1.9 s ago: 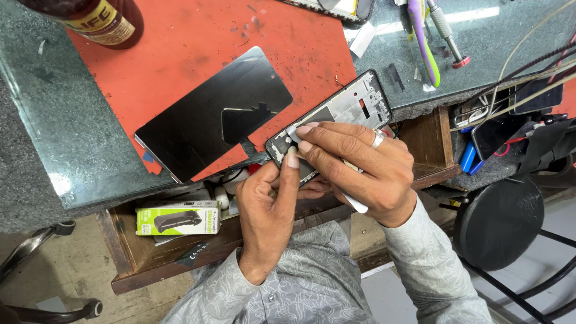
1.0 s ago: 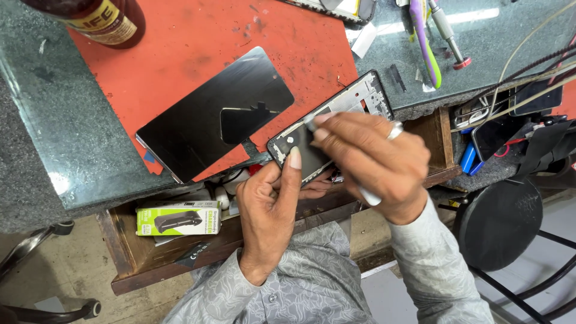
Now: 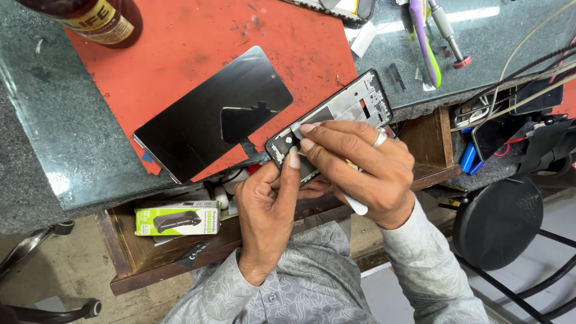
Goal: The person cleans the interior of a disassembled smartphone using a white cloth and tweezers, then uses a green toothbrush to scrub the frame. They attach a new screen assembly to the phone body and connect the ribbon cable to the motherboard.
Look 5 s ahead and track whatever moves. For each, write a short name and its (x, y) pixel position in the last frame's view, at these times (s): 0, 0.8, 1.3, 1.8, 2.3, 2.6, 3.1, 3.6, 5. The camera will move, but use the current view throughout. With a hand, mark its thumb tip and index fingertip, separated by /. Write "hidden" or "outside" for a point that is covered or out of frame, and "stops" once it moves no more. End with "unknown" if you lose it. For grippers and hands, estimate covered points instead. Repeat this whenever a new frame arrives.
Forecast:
flat metal pry tool: (329, 170) (325, 174) (331, 172) (327, 175) (331, 175) (343, 161) (349, 160) (355, 148) (361, 148)
left hand: (293, 162)/(312, 171) (295, 158)/(305, 181) (294, 161)/(299, 187) (297, 159)/(306, 182) (296, 158)/(313, 169) (294, 161)/(312, 179) (296, 158)/(315, 165) stops
right hand: (305, 163)/(309, 141) (305, 159)/(307, 145) (308, 157)/(307, 142) (305, 157)/(307, 146) (304, 154)/(304, 138) (320, 139)/(321, 125) (323, 137)/(323, 129) (338, 137)/(332, 123) (332, 117)/(332, 119)

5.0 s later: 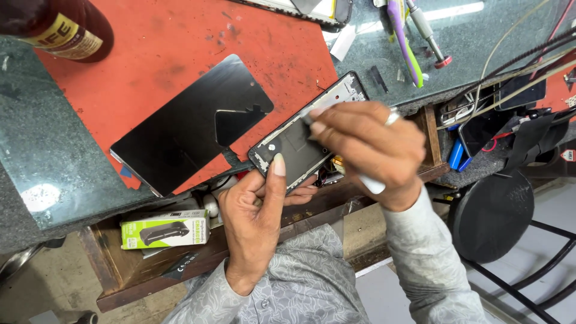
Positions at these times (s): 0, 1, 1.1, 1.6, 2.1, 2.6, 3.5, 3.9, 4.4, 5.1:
flat metal pry tool: (343, 152) (344, 149) (343, 150) (330, 165) (347, 151) (328, 167) (327, 160) (313, 144) stops
left hand: (280, 162)/(302, 173) (279, 163)/(301, 172) (278, 163)/(301, 173) (280, 166)/(301, 171) (280, 165)/(302, 171) (279, 167)/(301, 174) (284, 179)/(299, 175) (285, 177)/(299, 180) (276, 173)/(298, 167) (282, 176)/(301, 177)
right hand: (312, 121)/(312, 124) (328, 134)/(321, 123) (329, 135)/(319, 123) (308, 142)/(308, 136) (332, 132)/(325, 122) (299, 138)/(300, 129) (288, 167)/(293, 151) (279, 162)/(286, 147) (278, 164)/(282, 152) (273, 158)/(279, 152)

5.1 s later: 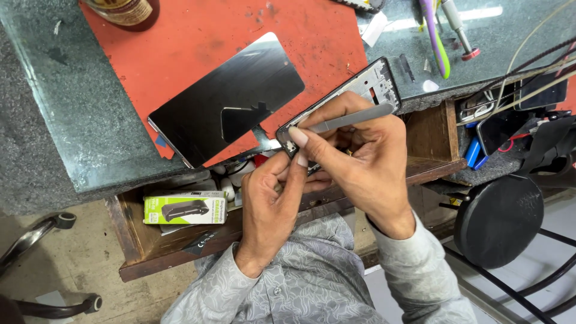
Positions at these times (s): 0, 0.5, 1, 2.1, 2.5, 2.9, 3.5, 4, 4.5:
flat metal pry tool: (342, 121) (340, 122) (339, 121) (335, 120) (331, 117) (332, 112) (329, 109) (306, 113) (325, 100)
left hand: (304, 155)/(321, 158) (302, 155)/(320, 152) (300, 155)/(318, 146) (301, 153)/(319, 148) (300, 152)/(318, 152) (299, 152)/(318, 151) (299, 153)/(317, 154) (291, 157)/(296, 176) (292, 152)/(301, 169)
right hand: (299, 133)/(305, 128) (303, 145)/(310, 137) (300, 145)/(307, 137) (301, 139)/(307, 132) (296, 135)/(301, 130) (293, 130)/(299, 123) (293, 129)/(299, 126) (303, 137)/(310, 132) (349, 110)/(335, 111)

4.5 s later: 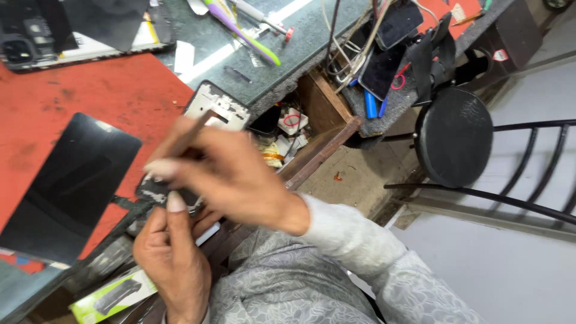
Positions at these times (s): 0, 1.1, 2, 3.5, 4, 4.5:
phone mid-frame chassis: (196, 140) (193, 184) (199, 155) (174, 155) stops
flat metal pry tool: (183, 142) outside stops
left hand: (178, 202)/(200, 210) (162, 227)/(189, 208) (165, 205)/(198, 193) (156, 207)/(192, 196) (158, 208)/(191, 197) (159, 209)/(185, 192)
right hand: (154, 160)/(157, 162) (456, 22)/(460, 21) (424, 63)/(430, 58) (165, 197)/(172, 180) (166, 198)/(166, 188) (168, 199)/(166, 190)

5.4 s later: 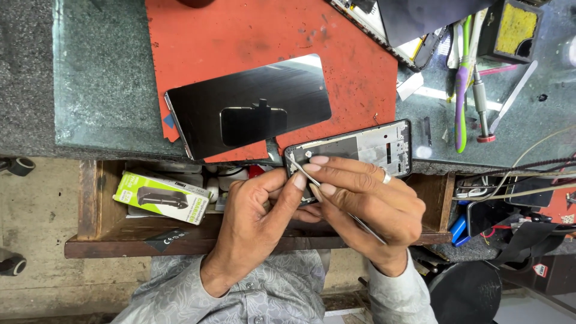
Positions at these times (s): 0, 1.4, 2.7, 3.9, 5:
metal tweezers: (337, 200) (336, 198) (327, 206) (338, 202) (394, 197)
left hand: (302, 180)/(317, 183) (304, 176)/(316, 187) (304, 177)/(309, 190) (306, 176)/(310, 194) (313, 172)/(325, 187)
right hand: (315, 189)/(323, 181) (316, 185)/(327, 178) (314, 184)/(324, 185) (324, 177)/(336, 185) (382, 181)/(397, 182)

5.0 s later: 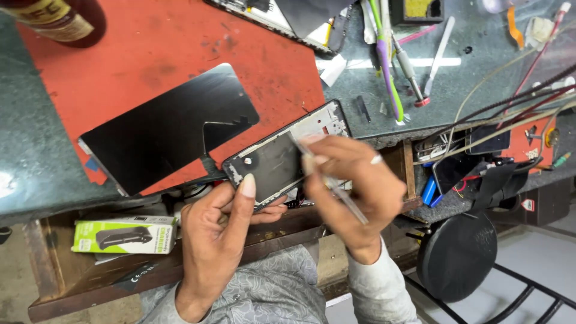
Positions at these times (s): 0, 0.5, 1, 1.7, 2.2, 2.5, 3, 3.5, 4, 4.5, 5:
phone mid-frame chassis: (288, 157) (286, 155) (286, 152) (286, 153) (287, 155) (288, 156) (288, 158) (289, 157) (317, 143) stops
metal tweezers: (329, 182) (376, 145) (379, 141) (372, 146) (367, 150) (369, 152) (373, 181) (371, 171) (367, 172) (373, 166) (366, 158)
left hand: (248, 181)/(271, 190) (250, 183)/(270, 191) (250, 182)/(270, 194) (248, 183)/(269, 193) (248, 184)/(269, 194) (249, 183)/(270, 193) (249, 183)/(271, 191) (248, 214)/(270, 237) (333, 173)/(325, 114) (333, 172)/(321, 113) (330, 174)/(319, 116)
right hand: (316, 170)/(327, 167) (346, 133)/(359, 139) (351, 129)/(364, 137) (352, 130)/(368, 134) (350, 131)/(361, 135) (350, 130)/(363, 134) (361, 158)/(372, 166) (357, 149)/(368, 157) (355, 157)/(366, 161) (360, 149)/(372, 149) (352, 143)/(364, 145)

